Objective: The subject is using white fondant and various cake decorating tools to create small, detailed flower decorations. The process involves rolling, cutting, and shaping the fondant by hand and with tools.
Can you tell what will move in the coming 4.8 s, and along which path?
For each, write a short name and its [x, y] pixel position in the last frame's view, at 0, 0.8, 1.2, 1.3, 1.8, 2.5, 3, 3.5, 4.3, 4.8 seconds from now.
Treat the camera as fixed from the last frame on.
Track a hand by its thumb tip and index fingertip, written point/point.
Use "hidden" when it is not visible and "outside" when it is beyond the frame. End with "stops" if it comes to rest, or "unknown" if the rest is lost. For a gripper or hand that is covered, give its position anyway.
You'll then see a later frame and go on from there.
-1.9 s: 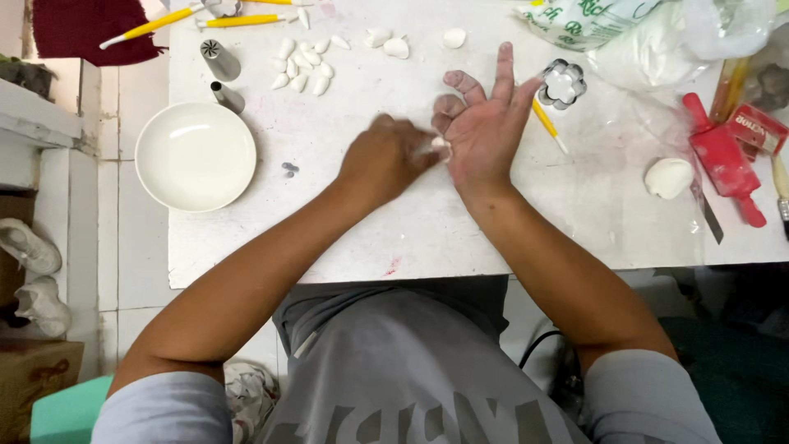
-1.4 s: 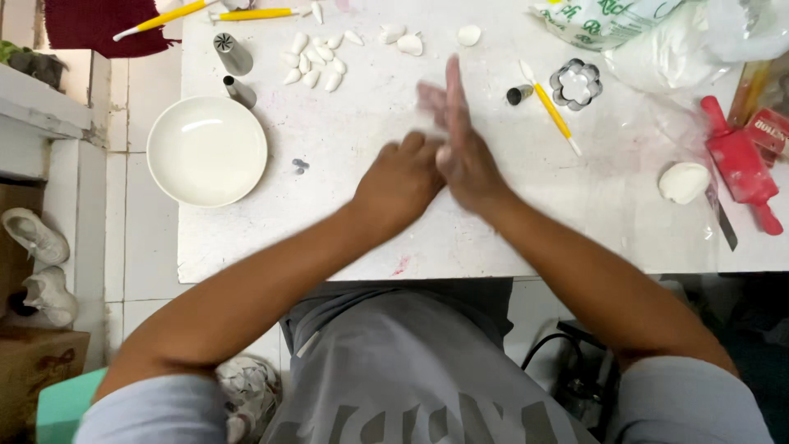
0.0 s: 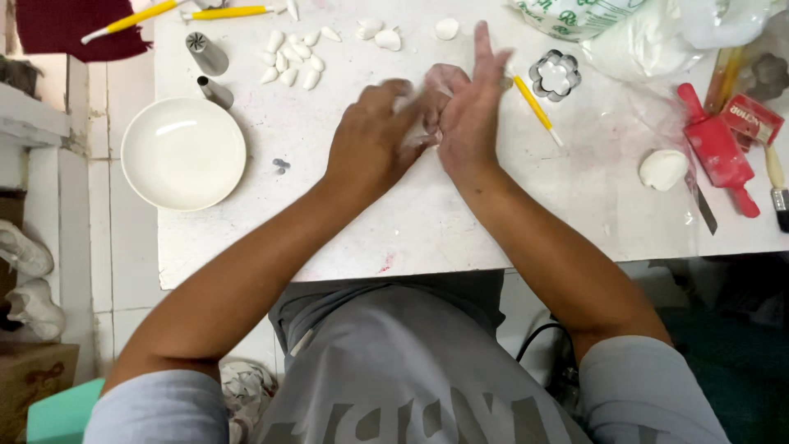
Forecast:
white fondant piece: [435, 138] [435, 141] [435, 143] [437, 166] [436, 172] [436, 180] [434, 177] [433, 174] [433, 146] [437, 151]
left hand: [431, 142]/[421, 93] [395, 181]/[402, 177] [439, 156]/[432, 139] [439, 180]/[441, 168] [404, 197]/[405, 187] [431, 181]/[431, 176] [415, 164]/[417, 158] [434, 177]/[430, 173] [430, 159]/[438, 132] [433, 168]/[441, 138]
right hand: [506, 64]/[479, 26] [406, 155]/[411, 68] [543, 88]/[498, 42] [525, 104]/[487, 54] [403, 177]/[407, 86] [463, 146]/[461, 66] [421, 113]/[446, 44] [459, 134]/[457, 61] [560, 62]/[543, 1] [709, 164]/[737, 146]

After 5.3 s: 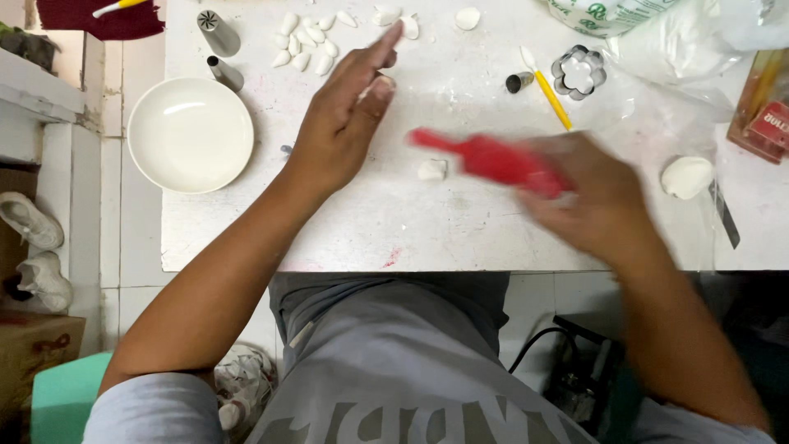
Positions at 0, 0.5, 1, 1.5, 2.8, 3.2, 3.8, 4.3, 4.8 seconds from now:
white fondant piece: [432, 170] [432, 170] [432, 170] [432, 170] [432, 170] [443, 162] [448, 161] [476, 85] [448, 159]
red rolling pin: [503, 163] [444, 186] [448, 167] [446, 148] [477, 134] [566, 83] [577, 87] [584, 88] [517, 117]
left hand: [387, 85]/[394, 30] [423, 127]/[422, 82] [434, 109]/[429, 66] [430, 93]/[421, 45] [387, 63]/[403, 44] [441, 154]/[439, 139] [451, 166]/[448, 142] [461, 135]/[471, 80] [433, 194]/[438, 131]
right hand: [539, 192]/[539, 141] [450, 190]/[448, 133] [464, 179]/[458, 142] [460, 141]/[466, 72] [488, 165]/[490, 131] [572, 120]/[575, 85] [577, 130]/[594, 88] [581, 133]/[599, 89] [518, 151]/[535, 108]

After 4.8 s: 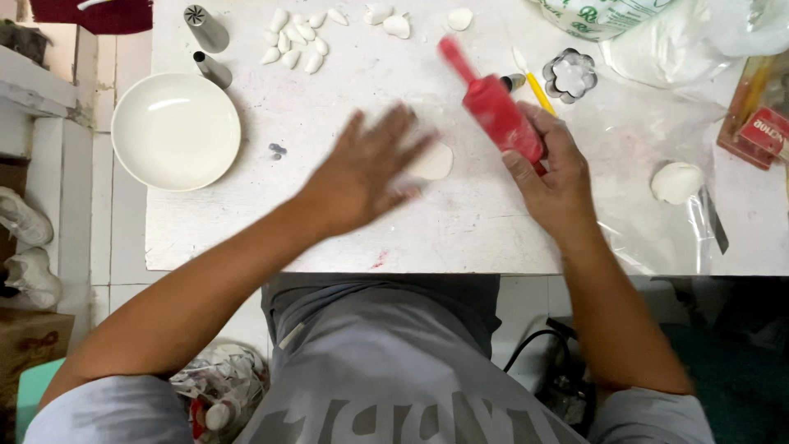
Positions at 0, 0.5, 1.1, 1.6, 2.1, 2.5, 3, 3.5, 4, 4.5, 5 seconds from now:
white fondant piece: [432, 160] [427, 147] [421, 129] [421, 129] [439, 166] [428, 154] [426, 154] [425, 154] [429, 155] [417, 155] [420, 157]
red rolling pin: [503, 120] [434, 156] [434, 145] [432, 165] [432, 185] [435, 218] [445, 206] [452, 195] [517, 148] [507, 145] [507, 143]
left hand: [418, 195]/[425, 132] [416, 112]/[406, 52] [411, 98]/[404, 44] [403, 128]/[400, 73] [420, 176]/[428, 154] [415, 142]/[409, 136] unknown
right hand: [505, 153]/[522, 111] [445, 172]/[440, 128] [450, 135]/[458, 78] [441, 179]/[450, 116] [449, 201]/[446, 175] [450, 223]/[448, 220] [463, 201]/[459, 200] [473, 200]/[479, 183] [514, 169]/[552, 140] [498, 173]/[544, 136] [499, 170]/[543, 133]

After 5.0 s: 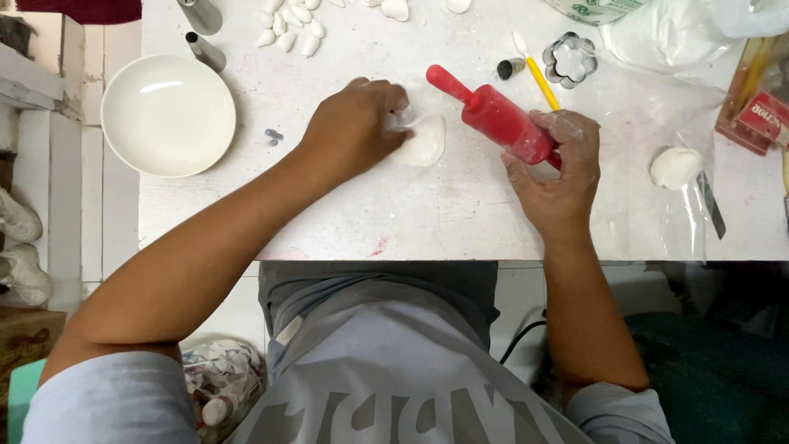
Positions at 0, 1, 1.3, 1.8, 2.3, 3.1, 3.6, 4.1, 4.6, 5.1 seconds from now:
white fondant piece: [418, 139] [416, 120] [416, 120] [416, 120] [416, 120] [423, 151] [400, 148] stops
red rolling pin: [507, 125] [431, 111] [426, 140] [427, 130] [423, 153] [519, 81] [515, 90] [415, 139] [415, 148] [409, 179]
short dark metal piping tip: [510, 68] [515, 91] [516, 99] stops
left hand: [409, 134]/[401, 113] [405, 65]/[402, 7] [393, 100]/[391, 49] [399, 90]/[395, 40] [386, 122]/[393, 72] [431, 121]/[423, 105] [369, 143]/[376, 102] [397, 96]/[385, 35] [386, 116]/[378, 58] [375, 152]/[369, 99]
right hand: [498, 154]/[543, 114] [455, 94]/[458, 49] [441, 140]/[460, 79] [449, 124]/[477, 56] [439, 182]/[447, 128] [519, 119]/[544, 70] [516, 129]/[536, 85] [438, 150]/[433, 97] [441, 146]/[440, 88] [430, 179]/[441, 112]

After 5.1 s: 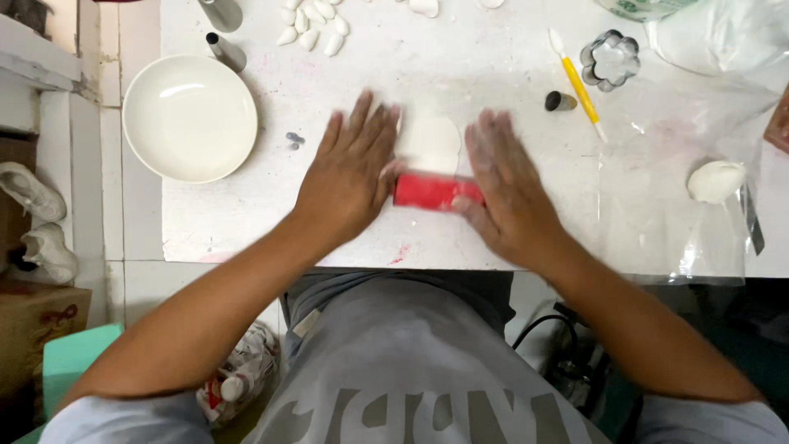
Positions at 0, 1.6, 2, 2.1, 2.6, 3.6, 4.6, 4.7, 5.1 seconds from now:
red rolling pin: [436, 191] outside outside [546, 18] stops
plain metal piping tip: [226, 52] [226, 52] [226, 52] [236, 63] [452, 129] [421, 142] [508, 95] [500, 111] [470, 150]
left hand: [401, 160]/[397, 105] [230, 17]/outside outside/[182, 28] [243, 36]/[192, 40] [450, 143]/[438, 112] [400, 48]/[372, 70] [387, 116]/[395, 112] [391, 111]/[393, 106] [409, 117]/[404, 104]
right hand: [457, 190]/[472, 121] [555, 18]/outside [547, 30]/outside [539, 44]/outside [451, 154]/[456, 118] [422, 148]/[422, 127] [500, 114]/[504, 94] [503, 121]/[509, 102] [477, 161]/[470, 140]

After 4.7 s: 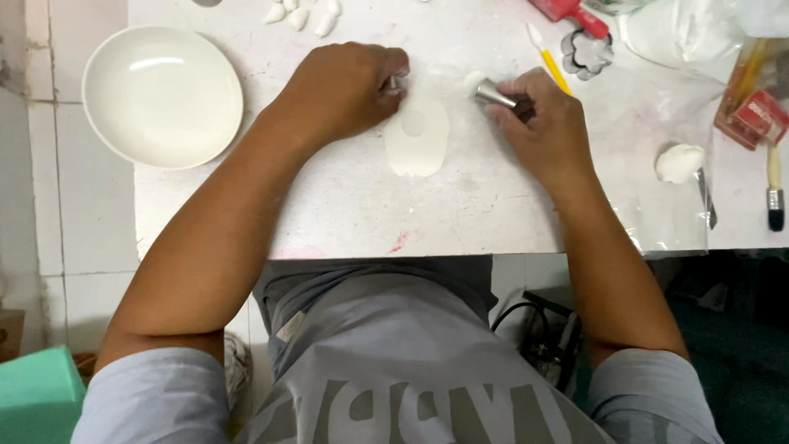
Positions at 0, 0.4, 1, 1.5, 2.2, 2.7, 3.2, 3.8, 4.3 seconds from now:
white fondant piece: [417, 139] [417, 139] [410, 154] [415, 149] [418, 144] [400, 159] [405, 164] [416, 142] [418, 145]
plain metal piping tip: [496, 95] [471, 132] [431, 148] [434, 148] [523, 120] [404, 146] [400, 148] [489, 113] [514, 125]
left hand: [388, 95]/[388, 90] [405, 101]/[399, 88] [403, 145]/[422, 93] [404, 157]/[431, 104] [415, 122]/[419, 71] [385, 128]/[405, 77] [385, 128]/[409, 83] [396, 103]/[409, 70] [423, 115]/[427, 93]
right hand: [497, 106]/[503, 87] [477, 143]/[469, 123] [440, 156]/[431, 140] [445, 157]/[434, 145] [519, 134]/[531, 115] [421, 155]/[410, 137] [409, 155]/[398, 136] [496, 131]/[508, 111] [520, 141]/[525, 124]

